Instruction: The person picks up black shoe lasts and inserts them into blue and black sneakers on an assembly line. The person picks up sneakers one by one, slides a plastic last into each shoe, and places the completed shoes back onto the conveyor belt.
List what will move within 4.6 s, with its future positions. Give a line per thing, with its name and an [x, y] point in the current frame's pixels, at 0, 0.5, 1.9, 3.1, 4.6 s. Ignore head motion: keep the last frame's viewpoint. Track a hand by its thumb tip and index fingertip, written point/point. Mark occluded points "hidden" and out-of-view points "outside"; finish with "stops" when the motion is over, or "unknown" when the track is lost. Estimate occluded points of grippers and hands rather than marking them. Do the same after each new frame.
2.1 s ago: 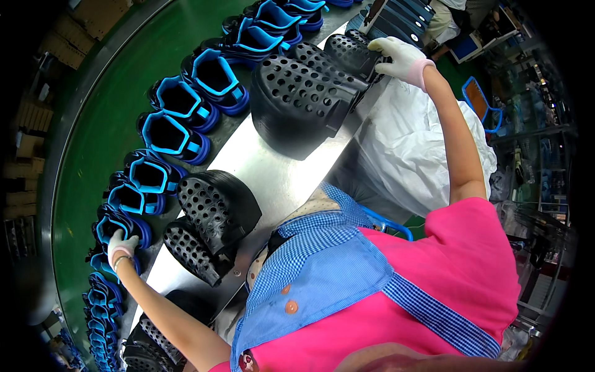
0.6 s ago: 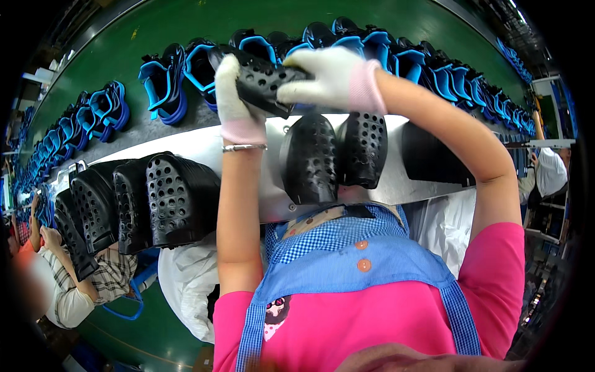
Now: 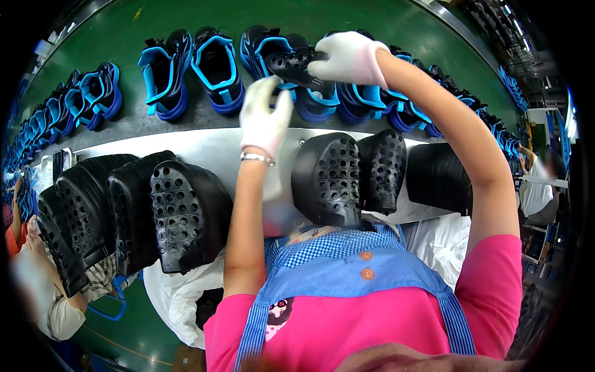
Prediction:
black perforated shoe last: hidden hidden [474, 176] [428, 102] [266, 65]
blue and black sneaker: [267, 58] [261, 61] [214, 64] stops
left hand: [284, 92]/[275, 78] [294, 94]/[283, 90] [253, 77]/[242, 64] [373, 75]/[375, 70] [267, 70]/[262, 73]
right hand: [315, 69]/[330, 66] [270, 72]/[278, 67] [480, 197]/[482, 184] [460, 130]/[461, 110] [283, 64]/[288, 54]

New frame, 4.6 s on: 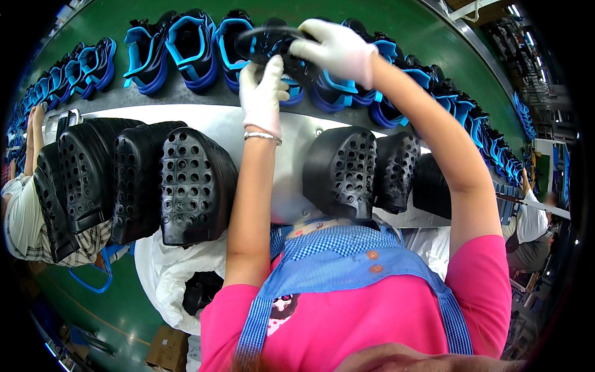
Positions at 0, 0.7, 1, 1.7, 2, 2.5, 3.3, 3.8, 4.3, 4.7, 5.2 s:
black perforated shoe last: [277, 51] [277, 75] [285, 77] hidden hidden hidden hidden hidden hidden hidden hidden
black perforated shoe last: [353, 172] [353, 172] [353, 172] [353, 172] [353, 172] [353, 172] [353, 172] [353, 172] [360, 175] [362, 153] [328, 113]
blue and black sneaker: [286, 86] [286, 86] [286, 86] [267, 48] [262, 52] [257, 51] [250, 55] stops
blue and black sneaker: [330, 88] [330, 88] [330, 88] [330, 88] [330, 88] [330, 88] [315, 52] [320, 65] [321, 53] stops
blue and black sneaker: [364, 49] [364, 49] [364, 49] [364, 49] [364, 49] [364, 49] [363, 69] [368, 63] stops
left hand: [277, 56]/[273, 60] [279, 61]/[272, 61] [273, 63]/[279, 64] [301, 80]/[288, 75] [294, 78]/[283, 79] [282, 75]/[271, 74] [350, 58]/[324, 62] [342, 99]/[322, 80] [328, 112]/[311, 98] [332, 81]/[366, 99] [308, 66]/[309, 58]
right hand: [294, 51]/[301, 43] [302, 106]/[322, 95] [302, 100]/[323, 87] [281, 59]/[284, 52] [268, 64]/[276, 61] [259, 57]/[258, 50] [374, 98]/[380, 92] [398, 110]/[397, 102] [367, 220]/[383, 199] [410, 214]/[426, 186] [362, 142]/[378, 126]

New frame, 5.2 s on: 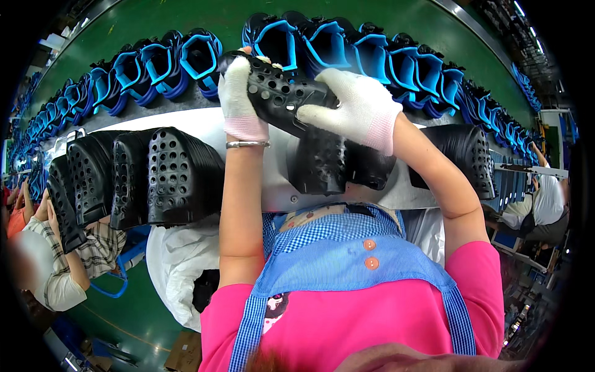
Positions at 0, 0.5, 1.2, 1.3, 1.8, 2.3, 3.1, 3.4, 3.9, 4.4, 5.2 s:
black perforated shoe last: [277, 95] [294, 60] hidden hidden hidden hidden hidden hidden hidden hidden hidden
black perforated shoe last: [372, 166] [372, 166] [372, 166] [372, 166] [372, 166] [396, 147] [332, 75] [301, 54] [311, 40] hidden hidden
blue and black sneaker: [272, 45] [272, 45] [261, 51] [261, 51] [263, 47] [271, 49] [248, 47] stops
blue and black sneaker: [325, 46] [325, 46] [325, 46] [325, 46] [325, 46] [325, 46] [325, 46] [325, 46] [294, 34] [287, 43] [285, 43]
blue and black sneaker: [369, 53] [369, 53] [369, 53] [369, 53] [369, 53] [369, 53] [369, 53] [369, 53] [369, 53] [369, 53] [344, 50]
left hand: [241, 57]/[249, 49] [258, 64]/[261, 61] [292, 79]/[282, 81] [291, 77]/[286, 78] [285, 69]/[273, 67] [286, 76]/[271, 58] [321, 72]/[341, 67] [304, 58]/[312, 53] [323, 70]/[314, 58] [321, 74]/[308, 73] [314, 65]/[296, 55]
right hand: [303, 114]/[328, 96] [310, 64]/[331, 61] [263, 50]/[270, 49] [262, 47]/[268, 45] [345, 84]/[348, 78] [392, 186]/[405, 150] [375, 127]/[374, 89] [325, 82]/[349, 72] [325, 38]/[347, 39] [292, 44]/[292, 41] [348, 83]/[353, 70]

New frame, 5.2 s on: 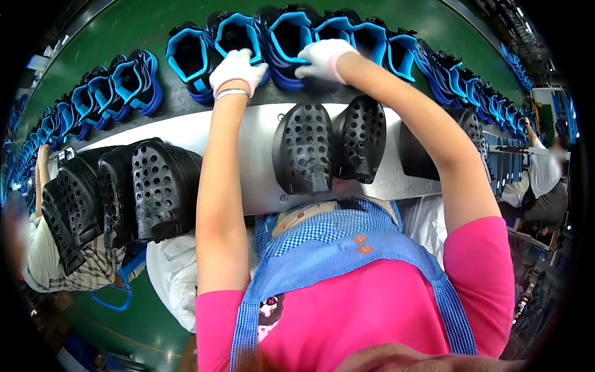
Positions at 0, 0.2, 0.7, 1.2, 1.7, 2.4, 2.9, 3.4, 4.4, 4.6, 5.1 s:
black perforated shoe last: [307, 149] [307, 149] [307, 149] [338, 148] [321, 123] [348, 54] hidden hidden hidden hidden hidden
black perforated shoe last: [363, 138] [363, 138] [363, 138] [363, 138] [363, 138] [363, 138] [363, 138] [363, 138] [404, 138] [411, 140] [371, 87]
blue and black sneaker: [286, 45] [301, 51] [333, 57] [333, 57] [333, 57] [320, 31] [305, 39] [307, 40] [325, 43] [318, 39] [318, 39]
left hand: [264, 63]/[247, 55] [257, 70]/[246, 56] [282, 130]/[287, 119] [283, 128]/[289, 116] [282, 68]/[325, 66] [337, 62]/[329, 66] [341, 80]/[327, 76] [338, 78]/[322, 71] [339, 69]/[327, 49] [355, 73]/[339, 55] [397, 75]/[401, 71]
right hand: [299, 76]/[306, 61] [320, 70]/[328, 57] [358, 97]/[361, 77] [357, 188]/[363, 157] [368, 163]/[369, 110] [364, 56]/[375, 52] [310, 49]/[316, 49] [309, 46]/[308, 42] [419, 175]/[428, 142] [428, 178]/[435, 142] [433, 138]/[432, 91]

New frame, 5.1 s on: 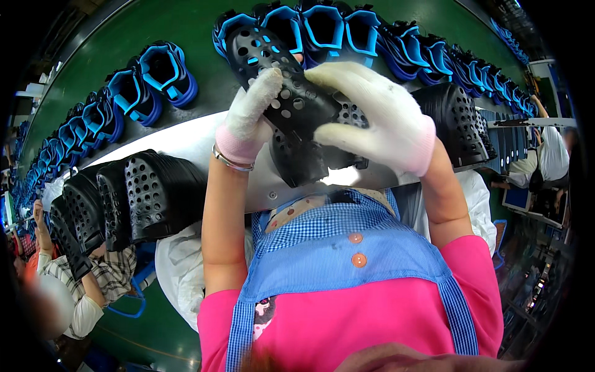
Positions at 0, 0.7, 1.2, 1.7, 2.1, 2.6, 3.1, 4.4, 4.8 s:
black perforated shoe last: [279, 82] [291, 38] hidden hidden hidden hidden hidden hidden hidden
black perforated shoe last: [299, 160] [299, 160] [299, 160] [299, 160] [299, 160] [325, 135] [306, 93] hidden hidden
blue and black sneaker: [281, 28] [272, 27] [266, 36] [268, 40] [273, 48] [266, 34] stops
blue and black sneaker: [322, 31] [322, 31] [322, 31] [322, 31] [322, 31] [322, 31] [322, 31] [293, 29] [294, 35]
left hand: [272, 73]/[298, 59] [299, 57]/[288, 52] [296, 72]/[289, 72] [293, 66]/[285, 65] [291, 56]/[273, 36] [286, 84]/[282, 75] [285, 51]/[305, 39] [329, 67]/[313, 65] [320, 65]/[313, 61]
right hand: [322, 133]/[317, 78] [311, 45]/[335, 44] [277, 45]/[280, 41] [262, 42]/[271, 41] [334, 162]/[333, 122] [348, 177]/[353, 144] [355, 132]/[352, 85] [304, 39]/[302, 35] [298, 39]/[294, 33]

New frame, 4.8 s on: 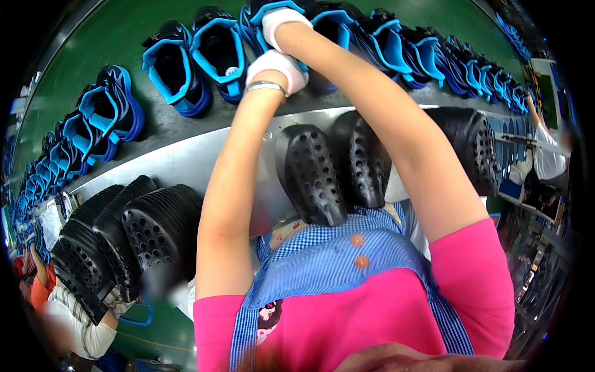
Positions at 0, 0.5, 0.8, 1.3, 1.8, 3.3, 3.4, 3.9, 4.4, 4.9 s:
black perforated shoe last: [366, 163] [366, 163] [385, 156] [393, 159] [345, 73] hidden hidden hidden hidden hidden
black perforated shoe last: hidden hidden hidden hidden hidden hidden hidden [512, 160] [490, 147] [509, 148]
blue and black sneaker: [268, 35] [275, 42] [286, 42] [295, 36] [295, 36] [295, 36] [295, 36] [295, 36] [355, 41] [358, 41]
blue and black sneaker: [330, 33] [330, 33] [330, 33] [330, 33] [330, 33] [292, 36] [289, 31] [318, 31] stops
left hand: [300, 71]/[292, 64] [300, 63]/[289, 52] [298, 75]/[283, 43] [372, 110]/[402, 104] [332, 63]/[341, 62] [331, 78]/[319, 78] [324, 77]/[317, 72] [372, 60]/[367, 40] [354, 64]/[344, 57] [359, 64]/[352, 42]
right hand: [274, 38]/[269, 29] [386, 173]/[391, 145] [385, 196]/[399, 155] [409, 211]/[428, 156] [367, 116]/[387, 97] [316, 50]/[322, 50] [322, 68]/[323, 65] [528, 162]/[528, 153] [495, 166]/[499, 157] [512, 169]/[518, 159]

